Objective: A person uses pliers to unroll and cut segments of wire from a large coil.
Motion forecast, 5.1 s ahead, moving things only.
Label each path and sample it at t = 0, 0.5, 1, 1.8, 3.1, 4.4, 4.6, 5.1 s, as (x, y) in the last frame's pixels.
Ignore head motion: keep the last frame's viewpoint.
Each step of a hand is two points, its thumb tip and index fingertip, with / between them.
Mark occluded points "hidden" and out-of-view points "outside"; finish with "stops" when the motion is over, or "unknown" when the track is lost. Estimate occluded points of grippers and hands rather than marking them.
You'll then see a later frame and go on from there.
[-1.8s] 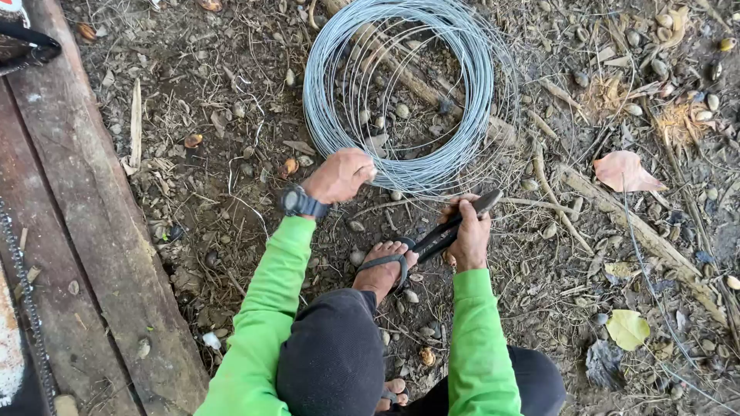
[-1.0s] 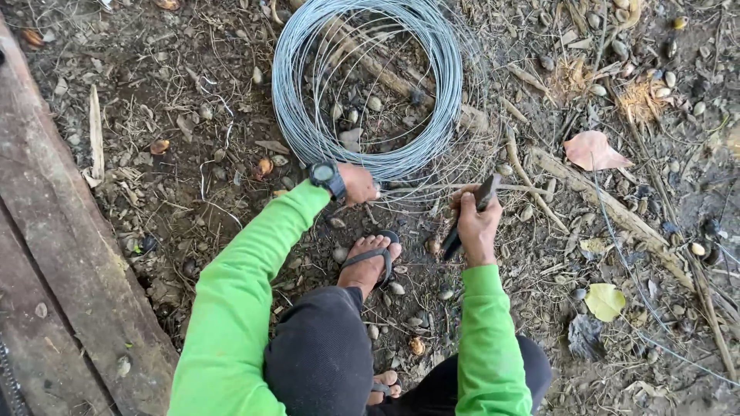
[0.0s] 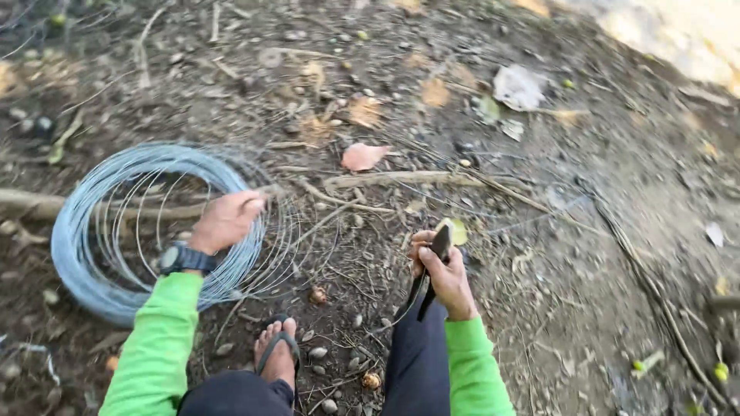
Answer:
black-handled pliers: (430, 266) (421, 272) (403, 273) (326, 255) (289, 227) (385, 268) (455, 243) (461, 234)
length of thin steel wire: (341, 208) hidden hidden hidden (253, 263) hidden hidden (371, 327)
left hand: (259, 203)/(263, 197) (177, 255)/(157, 251) (155, 250)/(100, 240) (39, 311)/(38, 296) (241, 311)/(240, 312) (272, 302)/(272, 279) (236, 298)/(241, 268) (304, 336)/(288, 345)
right hand: (424, 249)/(419, 238) (411, 256)/(406, 246) (391, 256)/(388, 247) (312, 252)/(305, 246) (269, 208)/(267, 204) (377, 241)/(379, 253) (446, 212)/(446, 216) (484, 203)/(462, 205)

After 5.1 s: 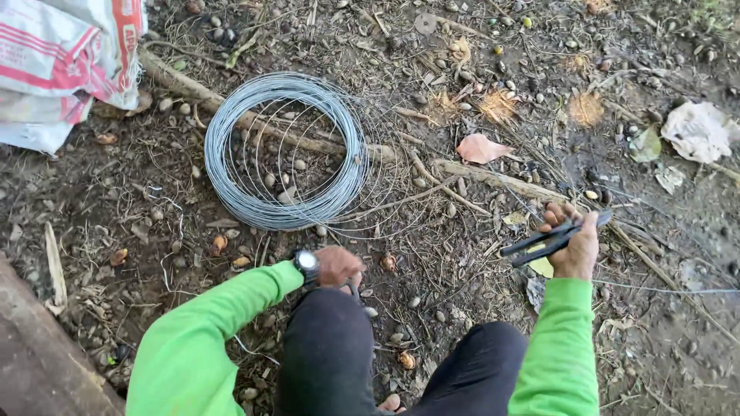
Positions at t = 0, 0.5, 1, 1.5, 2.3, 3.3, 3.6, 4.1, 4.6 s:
black-handled pliers: (555, 238) (393, 265) (529, 333) (630, 412) outside outside outside outside outside
length of thin steel wire: (428, 289) (426, 289) (425, 290) (492, 329) (555, 396) (561, 374) (550, 399) outside outside
left hand: (366, 272)/(350, 275) (451, 189)/(442, 216) (354, 211)/(348, 213) (433, 196)/(422, 192) (489, 317)/(477, 309) (548, 215)/(548, 211) (583, 236)/(590, 229) (486, 251)/(475, 233) (585, 262)/(590, 285)
right hand: (597, 214)/(569, 208) (398, 242)/(387, 249) (540, 299)/(528, 306) (655, 380)/(634, 384) outside outside outside outside outside

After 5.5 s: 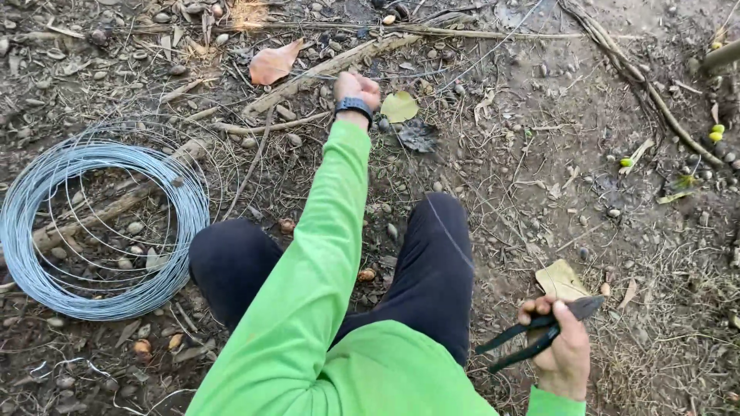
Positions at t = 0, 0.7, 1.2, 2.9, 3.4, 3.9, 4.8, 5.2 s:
black-handled pliers: (543, 327) (508, 318) (510, 308) (413, 33) hidden hidden outside (536, 39)
length of thin steel wire: (445, 229) (420, 235) (413, 229) outside outside outside (448, 22) (426, 65)
left hand: (358, 74)/(355, 78) (288, 82)/(299, 78) (267, 71)/(281, 73) outside outside (363, 21)/(394, 32) (406, 76)/(389, 114) (360, 83)/(353, 110)
right hand: (558, 302)/(551, 305) (509, 285)/(502, 286) (501, 278)/(498, 281) (339, 35)/(354, 28) outside unknown

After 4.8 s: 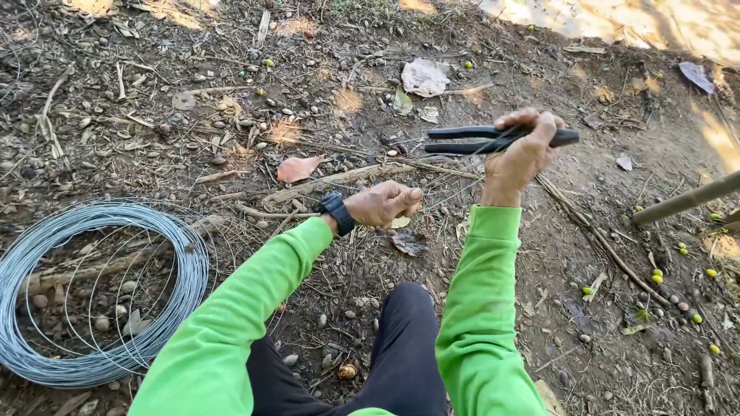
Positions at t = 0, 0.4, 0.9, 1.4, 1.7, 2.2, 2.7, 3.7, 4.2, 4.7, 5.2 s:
black-handled pliers: (503, 139) (501, 181) (538, 245) (518, 279) (531, 285) (573, 296) (564, 319) (552, 320) (411, 363) (366, 326) (156, 299)
length of thin steel wire: (445, 168) (431, 189) (430, 229) (434, 246) (430, 254) (432, 266) (416, 277) (394, 263) (210, 177) outside outside
left hand: (418, 195)/(402, 219) (386, 195)/(378, 213) (369, 216)/(353, 231) (362, 223)/(350, 224) (346, 239)/(332, 232) (318, 239)/(311, 236) (312, 246)/(292, 242) (280, 224)/(277, 228) (155, 163)/(158, 163) (83, 223)/(77, 222) (36, 325)/(56, 306)
right hand: (541, 111)/(543, 119) (518, 148)/(524, 141) (495, 251)/(493, 239) (498, 285)/(496, 278) (511, 280)/(515, 277) (539, 305)/(540, 297) (529, 327)/(529, 320) (547, 285)/(547, 265) (408, 338)/(399, 336) (369, 347)/(363, 339) (189, 313)/(166, 289)

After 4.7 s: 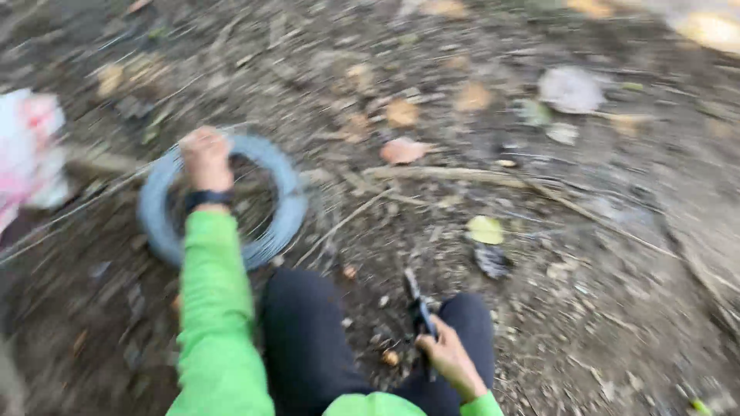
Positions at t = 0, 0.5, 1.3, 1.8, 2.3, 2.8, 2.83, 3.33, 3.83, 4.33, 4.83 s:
black-handled pliers: (421, 318) (266, 226) (244, 224) (258, 244) (274, 245) (343, 265) (347, 265) (376, 269) (377, 280) stops
length of thin steel wire: (121, 185) (54, 339) (45, 331) (133, 271) (134, 256) (141, 180) (145, 175) (242, 198) (315, 215) (349, 215) (351, 175)
left hand: (225, 147)/(221, 145) (177, 215)/(192, 206) (190, 221)/(200, 214) (199, 224)/(213, 219) (195, 229)/(204, 226) (191, 199)/(198, 194) (196, 200)/(197, 192) (252, 202)/(249, 202) (223, 204)/(222, 193) (292, 197)/(295, 178) (215, 68)/(244, 68)
right hand: (418, 339)/(414, 329) (279, 247)/(267, 220) (249, 245)/(241, 228) (252, 258)/(255, 269) (279, 268)/(286, 272) (349, 283)/(343, 273) (351, 286)/(345, 273) (379, 267)/(396, 252) (434, 245)/(439, 243) (423, 250)/(427, 249) (463, 236)/(462, 240)

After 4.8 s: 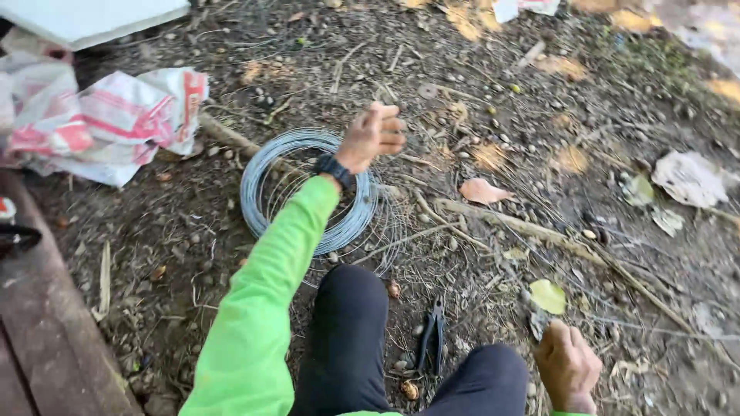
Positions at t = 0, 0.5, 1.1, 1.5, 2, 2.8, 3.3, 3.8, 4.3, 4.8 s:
length of thin steel wire: (457, 225) (449, 193) (435, 202) (426, 185) (434, 181) (459, 192) (447, 196) (439, 179) (434, 180) (428, 186)
left hand: (377, 103)/(396, 108) (383, 97)/(394, 95) (411, 130)/(425, 140) (417, 110)/(433, 133) (436, 113)/(446, 132) (466, 148)/(472, 174) (452, 127)/(462, 152) (429, 111)/(438, 133) (414, 102)/(422, 115) (403, 86)/(412, 114)
right hand: (555, 330)/(552, 333) (505, 318)/(503, 318) (476, 282)/(477, 281) (457, 289)/(449, 304) (473, 278)/(468, 301) (474, 255)/(465, 270) (458, 280)/(452, 303) (485, 282)/(483, 289) (476, 301)/(471, 299) (494, 329)/(491, 342)

